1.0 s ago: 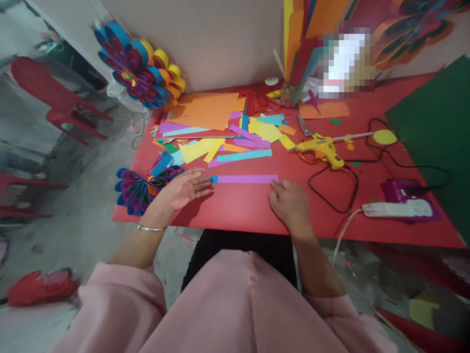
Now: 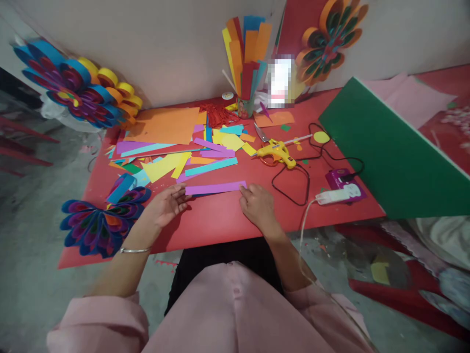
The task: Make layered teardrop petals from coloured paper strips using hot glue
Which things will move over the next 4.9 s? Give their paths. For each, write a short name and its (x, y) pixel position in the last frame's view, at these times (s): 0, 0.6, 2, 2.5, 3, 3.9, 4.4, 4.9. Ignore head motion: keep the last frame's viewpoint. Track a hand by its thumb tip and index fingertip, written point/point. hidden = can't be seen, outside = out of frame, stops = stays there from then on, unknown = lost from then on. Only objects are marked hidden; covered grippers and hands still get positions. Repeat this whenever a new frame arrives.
short turquoise paper strip: (231, 129) (231, 129) (231, 129) (231, 129) (231, 129) (231, 129) (238, 132) (234, 160)
left hand: (183, 190)/(183, 187) (221, 173)/(222, 175) (221, 173)/(223, 174) (217, 174)/(219, 176) (210, 175)/(207, 174) (211, 166)/(213, 164) (231, 133)/(235, 136) (227, 156)/(230, 160)
right hand: (245, 196)/(239, 187) (247, 196)/(239, 187) (221, 148)/(217, 147) (247, 121)/(244, 115) (256, 119)/(254, 113) (269, 106)/(265, 106) (260, 107)/(258, 106) unknown

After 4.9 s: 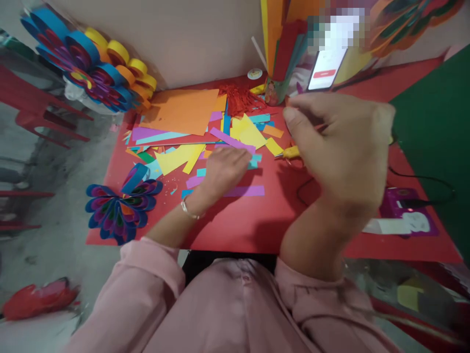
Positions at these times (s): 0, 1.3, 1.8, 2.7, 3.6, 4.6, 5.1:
short turquoise paper strip: (254, 159) (245, 189) (225, 155) stops
left hand: (246, 155)/(250, 158) (225, 196)/(222, 190) (211, 186)/(211, 185) (184, 167)/(188, 168) (192, 160)/(196, 164) (214, 160)/(217, 161) (226, 141)/(231, 144)

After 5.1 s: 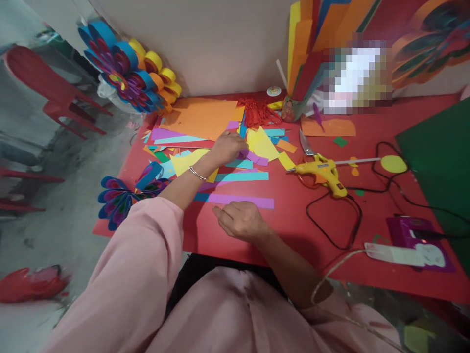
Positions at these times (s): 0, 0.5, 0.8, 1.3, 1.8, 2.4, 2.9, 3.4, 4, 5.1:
short turquoise paper strip: (239, 164) (239, 164) (245, 166) (237, 175) (234, 172) (235, 163) stops
turquoise paper strip: (274, 132) (274, 132) (274, 132) (274, 132) (274, 132) (274, 132) (278, 134) (260, 141) (237, 151) (237, 151)
short purple paper strip: (245, 153) (243, 146) (238, 143) stops
left hand: (239, 150)/(244, 154) (238, 153)/(241, 147) (240, 168)/(240, 167) (233, 169)/(232, 170) (227, 180)/(227, 179) (228, 169)/(229, 170) (271, 136)/(277, 132) unknown
right hand: (220, 210)/(217, 211) (218, 213)/(215, 211) (219, 212)/(215, 210) (219, 213)/(215, 209) (219, 212)/(216, 210) (219, 212)/(216, 209) (220, 211)/(221, 214) (218, 212)/(216, 212) (239, 199)/(234, 192) (223, 205)/(223, 207)

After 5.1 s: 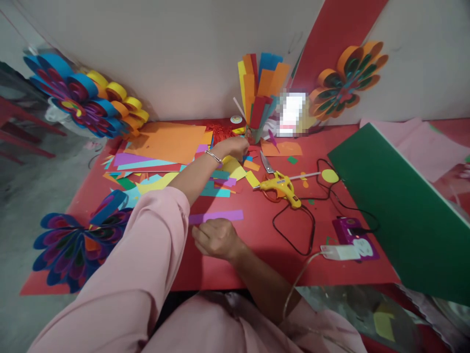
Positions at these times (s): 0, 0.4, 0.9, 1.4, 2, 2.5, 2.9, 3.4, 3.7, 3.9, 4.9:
red paper strip: hidden hidden (253, 152) (246, 131) (215, 208) (216, 208) (218, 207) (219, 211) stops
left hand: (237, 160)/(241, 159) (242, 160)/(245, 159) (251, 161)/(251, 156) (248, 120)/(246, 116) (212, 214)/(211, 212) (208, 216)/(208, 207) (205, 217)/(209, 208) (205, 219)/(209, 214) (207, 222)/(209, 216) (206, 223)/(209, 213) (202, 216)/(201, 217)
right hand: (194, 231)/(194, 233) (193, 231)/(191, 230) (199, 232)/(202, 241) (194, 230)/(190, 227) (216, 216)/(217, 201) (222, 211)/(224, 200) (229, 212)/(230, 199) (233, 218)/(229, 202) (234, 219)/(229, 203) (234, 219)/(230, 204) (237, 217)/(232, 209)

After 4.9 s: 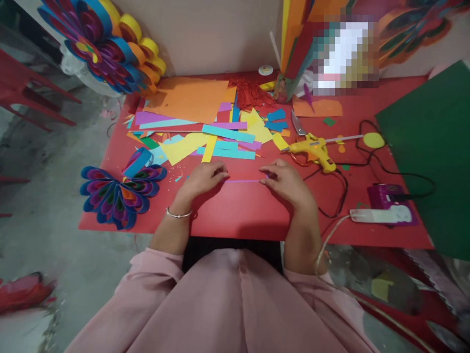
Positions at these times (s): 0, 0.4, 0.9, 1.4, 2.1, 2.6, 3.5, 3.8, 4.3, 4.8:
right hand: (262, 180)/(257, 172) (264, 179)/(259, 169) (274, 167)/(269, 160) (265, 185)/(265, 171) (267, 184)/(266, 179) stops

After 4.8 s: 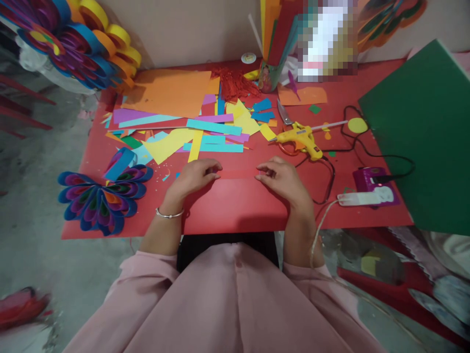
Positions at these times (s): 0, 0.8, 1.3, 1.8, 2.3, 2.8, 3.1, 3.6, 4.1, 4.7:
red paper strip: (237, 174) (238, 174) (238, 174) (238, 174) (238, 174) (238, 174) (239, 176) (250, 172) (244, 172) (246, 172)
left hand: (218, 175)/(220, 172) (218, 176)/(220, 171) (218, 175)/(220, 171) (218, 175)/(220, 172) (218, 175)/(219, 172) (218, 175)/(220, 172) (224, 173)/(224, 172) (255, 169)/(254, 172) (256, 174)/(255, 171) (258, 177)/(257, 170)
right hand: (257, 176)/(256, 171) (256, 176)/(255, 171) (257, 175)/(256, 172) (261, 171)/(256, 171) (260, 171)/(255, 170) (260, 171)/(255, 172) (260, 171)/(255, 172) (260, 171)/(253, 171) (276, 162)/(273, 148) (276, 165)/(272, 150)

